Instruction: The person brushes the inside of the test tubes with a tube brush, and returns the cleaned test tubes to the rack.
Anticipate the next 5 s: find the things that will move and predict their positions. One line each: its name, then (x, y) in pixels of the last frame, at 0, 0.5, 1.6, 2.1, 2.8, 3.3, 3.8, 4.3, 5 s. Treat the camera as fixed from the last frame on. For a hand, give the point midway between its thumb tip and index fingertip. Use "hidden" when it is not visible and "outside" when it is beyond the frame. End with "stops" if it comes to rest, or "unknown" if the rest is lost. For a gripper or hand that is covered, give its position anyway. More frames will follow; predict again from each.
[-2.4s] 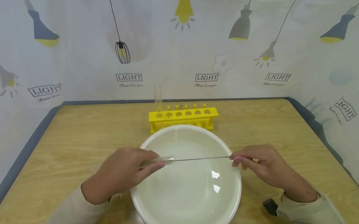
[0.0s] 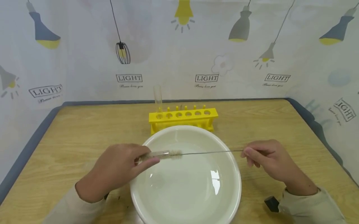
clear glass test tube: (138, 158) (138, 154) (133, 155) (132, 158) (128, 157) (128, 156) (127, 155) (125, 154) (134, 142)
wire-handled test tube brush: (200, 153) (204, 150) (202, 150) (202, 151) (202, 149) (204, 148) (207, 147) (208, 147) (202, 169)
left hand: (154, 160) (157, 156) (152, 156) (151, 159) (147, 159) (146, 158) (146, 156) (143, 150) (151, 133)
right hand: (242, 151) (248, 149) (246, 148) (243, 147) (244, 146) (248, 146) (252, 143) (251, 144) (244, 154)

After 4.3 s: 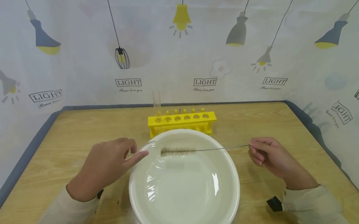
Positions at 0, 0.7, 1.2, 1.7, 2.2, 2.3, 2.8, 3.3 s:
clear glass test tube: (123, 158) (133, 146) (130, 153) (149, 121) (175, 99) (177, 99) (181, 98) (189, 100)
wire-handled test tube brush: (206, 150) (201, 172) (204, 164) (203, 166) (200, 166) stops
left hand: (142, 154) (149, 136) (143, 140) (157, 113) (180, 94) (182, 93) (187, 93) (194, 95)
right hand: (250, 147) (242, 157) (250, 153) (245, 154) (240, 155) stops

